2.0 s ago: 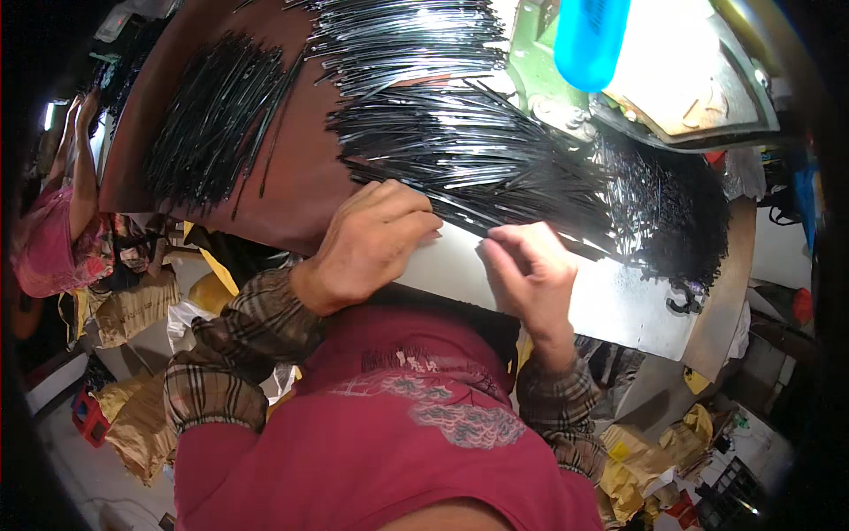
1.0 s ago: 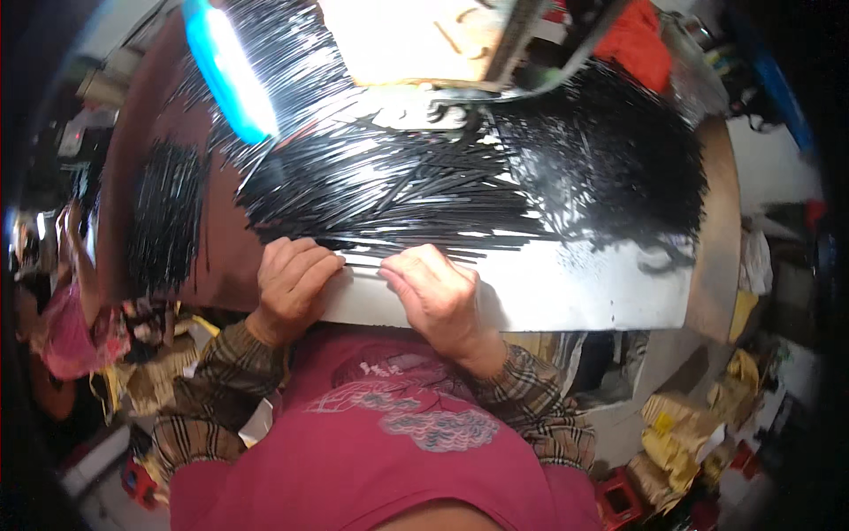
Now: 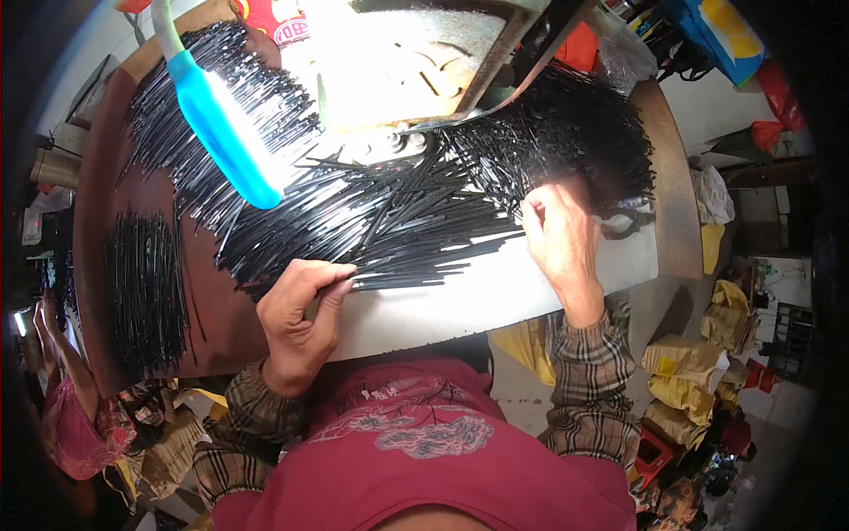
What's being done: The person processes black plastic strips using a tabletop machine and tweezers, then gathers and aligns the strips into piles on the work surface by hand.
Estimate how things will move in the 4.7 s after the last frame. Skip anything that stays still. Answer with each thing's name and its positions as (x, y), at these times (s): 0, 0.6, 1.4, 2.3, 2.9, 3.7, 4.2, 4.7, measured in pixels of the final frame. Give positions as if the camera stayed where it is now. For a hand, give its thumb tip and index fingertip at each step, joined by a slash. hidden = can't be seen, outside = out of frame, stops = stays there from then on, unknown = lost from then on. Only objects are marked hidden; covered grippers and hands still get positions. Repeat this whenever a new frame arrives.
black channel strip: (356, 277) (361, 250) (390, 178) (375, 173) (375, 173) (375, 149) stops
short black link strip: hidden (520, 199) (408, 181) (401, 166) (401, 166) (406, 141) (410, 139) hidden
left hand: (341, 280)/(346, 268) (359, 259)/(359, 249) (385, 192)/(390, 176) (368, 193)/(371, 175) (373, 191)/(371, 169) (360, 161)/(367, 140) (365, 178)/(371, 149) (366, 167)/(374, 151)
right hand: (528, 204)/(537, 204) (527, 186)/(531, 185) (425, 195)/(421, 183) (416, 181)/(413, 170) (417, 179)/(415, 168) (419, 152)/(416, 148) stops

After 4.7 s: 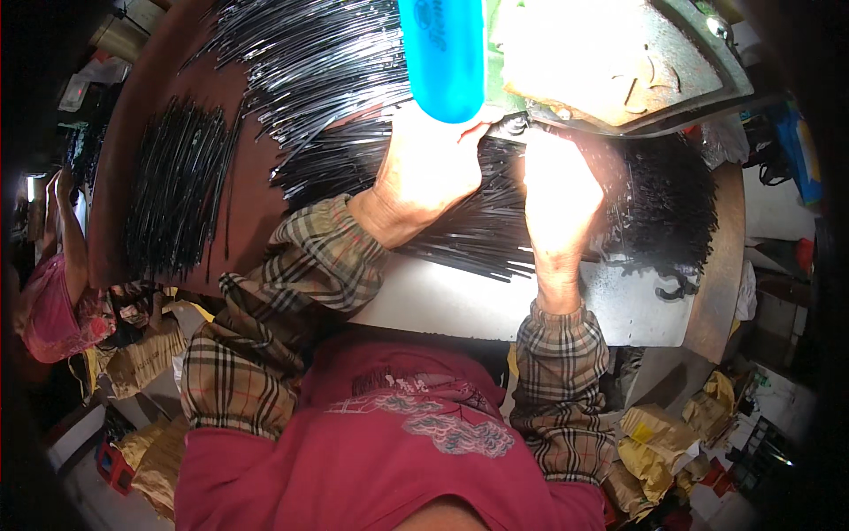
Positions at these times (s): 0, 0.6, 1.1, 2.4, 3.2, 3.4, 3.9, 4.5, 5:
black channel strip: (496, 123) (502, 124) hidden (513, 225) (515, 210) (510, 210) (510, 207) (524, 197) (528, 200)
short black link strip: hidden hidden hidden (560, 195) (553, 176) (551, 172) (546, 159) hidden hidden
black rib with metal fitting: hidden hidden hidden (388, 94) (476, 142) (477, 144) (477, 147) (495, 127) (498, 125)
left hand: (482, 135)/(498, 123) (461, 149)/(493, 117) (507, 139)/(502, 127) (382, 100)/(388, 89) (449, 145)/(463, 148) (450, 150)/(461, 155) (459, 155)/(468, 141) (450, 169)/(485, 131) (450, 177)/(486, 125)
right hand: (539, 144)/(537, 136) (535, 147)/(538, 141) (523, 162)/(523, 154) (541, 191)/(533, 182) (530, 170)/(517, 156) (527, 169)/(513, 154) (526, 166)/(511, 152) (542, 152)/(530, 151) (538, 150)/(523, 148)

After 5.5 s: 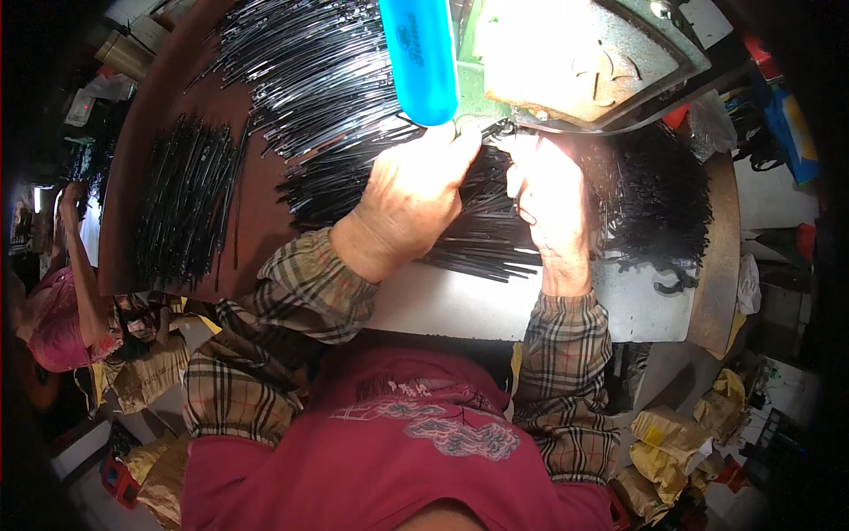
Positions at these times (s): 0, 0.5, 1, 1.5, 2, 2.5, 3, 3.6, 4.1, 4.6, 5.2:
black channel strip: (514, 178) (507, 153) (512, 150) (508, 151) (508, 141) (517, 130) (522, 129) (479, 240) (459, 277) (448, 265) (433, 265)
black rib with metal fitting: (488, 131) (467, 149) (475, 148) (472, 148) (480, 134) (488, 123) (491, 122) (445, 211) (455, 215) (449, 229) (469, 181)
left hand: (450, 177)/(481, 136) (463, 150)/(465, 145) (480, 133)/(482, 131) (461, 142)/(471, 148) (468, 127)/(471, 127) (485, 107)/(486, 118) (471, 107)/(468, 122) (431, 200)/(434, 195) (440, 181)/(465, 185) (476, 199)/(481, 171) (496, 185)/(496, 165)
right hand: (526, 156)/(514, 156) (542, 149)/(525, 150) (548, 151)/(538, 152) (542, 152)/(541, 156) (544, 143)/(542, 141) (556, 139)/(555, 134) (556, 142)/(551, 134) (526, 265)/(527, 259) (656, 238)/(662, 228) (662, 232)/(658, 216) (503, 210)/(504, 201)

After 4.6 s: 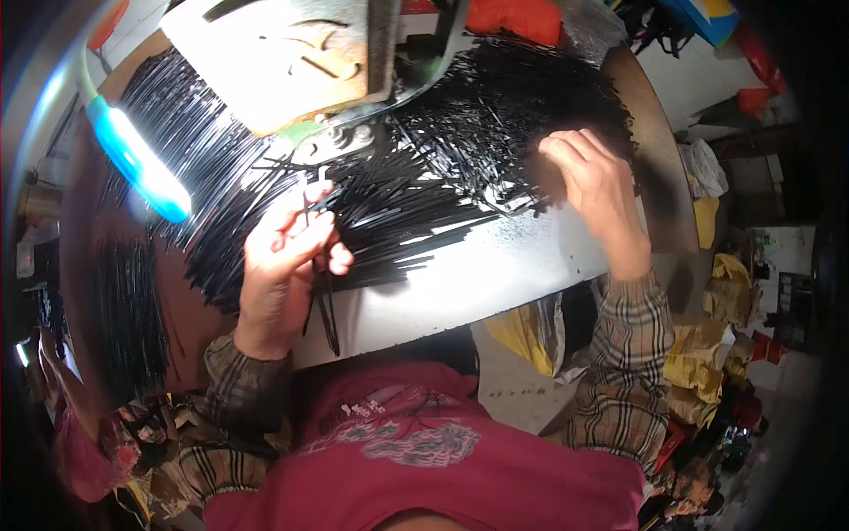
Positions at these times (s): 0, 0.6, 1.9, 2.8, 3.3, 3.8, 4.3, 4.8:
black channel strip: (326, 292) (314, 297) (316, 309) (312, 304) (320, 234) (328, 217) (327, 249) (325, 239)
black rib with metal fitting: (314, 259) (314, 206) (319, 177) (313, 170) (310, 229) (313, 206) stops
thin black wire rod: hidden hidden (372, 252) (369, 245) (369, 247) (339, 234) stops
left hand: (322, 221)/(328, 188) (338, 198)/(338, 176) (340, 186)/(342, 168) (330, 175)/(340, 154) (321, 247)/(327, 237) (331, 219)/(336, 222) (328, 223)/(344, 219) (330, 217)/(345, 217)
right hand: (564, 157)/(549, 142) (364, 215)/(364, 206) (348, 166)/(344, 166) (352, 140)/(345, 157) (357, 139)/(346, 155) (345, 149)/(338, 154) (351, 147)/(337, 156) (355, 152)/(339, 157)

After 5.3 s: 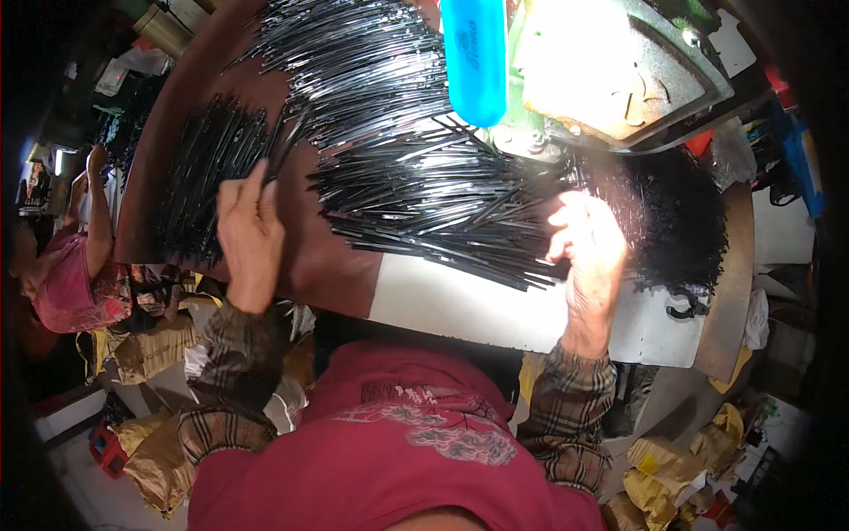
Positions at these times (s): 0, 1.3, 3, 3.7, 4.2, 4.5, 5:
black channel strip: hidden (514, 185) (513, 173) (501, 171) (516, 147) (521, 143) (531, 144)
short black link strip: hidden hidden (534, 187) (519, 170) (534, 151) (541, 145) hidden
left hand: (270, 186)/(266, 162) (504, 192)/(511, 186) (507, 190)/(509, 189) (496, 186)/(500, 168) (504, 156)/(510, 142) (505, 146)/(519, 129) (500, 162)/(529, 131)
right hand: (578, 208)/(566, 197) (602, 209)/(612, 205) (549, 204)/(550, 196) (534, 192)/(531, 182) (546, 169)/(539, 158) (549, 162)/(546, 152) (552, 162)/(545, 152)

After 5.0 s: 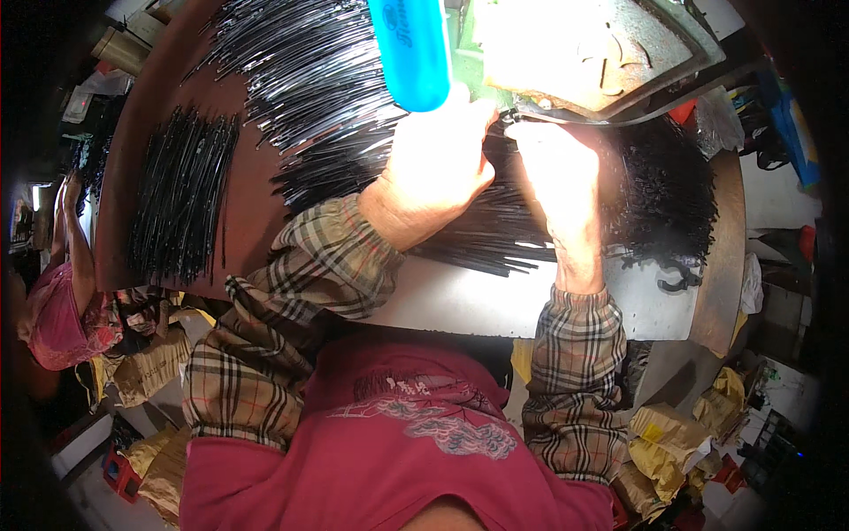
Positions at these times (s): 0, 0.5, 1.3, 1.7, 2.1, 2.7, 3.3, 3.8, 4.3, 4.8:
black channel strip: (500, 122) (496, 124) (525, 205) (512, 221) (503, 198) (501, 202) (503, 203) (504, 181) (507, 186) (519, 194)
short black link strip: hidden hidden (580, 199) (562, 200) hidden hidden hidden (548, 135) stops
black rib with metal fitting: hidden hidden hidden (369, 72) (477, 133) (484, 140) (492, 133) (494, 118) (500, 118) (508, 119)
left hand: (469, 145)/(497, 109) (487, 142)/(481, 127) (422, 106)/(415, 92) (371, 82)/(372, 75) (468, 134)/(472, 120) (489, 135)/(483, 148) (484, 145)/(480, 145) (485, 126)/(485, 116) (481, 129)/(493, 115) (491, 161)/(506, 126)
right hand: (526, 140)/(517, 129) (516, 151)/(512, 142) (557, 183)/(549, 176) (533, 187)/(527, 178) (508, 165)/(493, 153) (516, 167)/(499, 154) (519, 163)/(502, 150) (518, 144)/(504, 133) (526, 137)/(510, 125) (525, 137)/(508, 134)

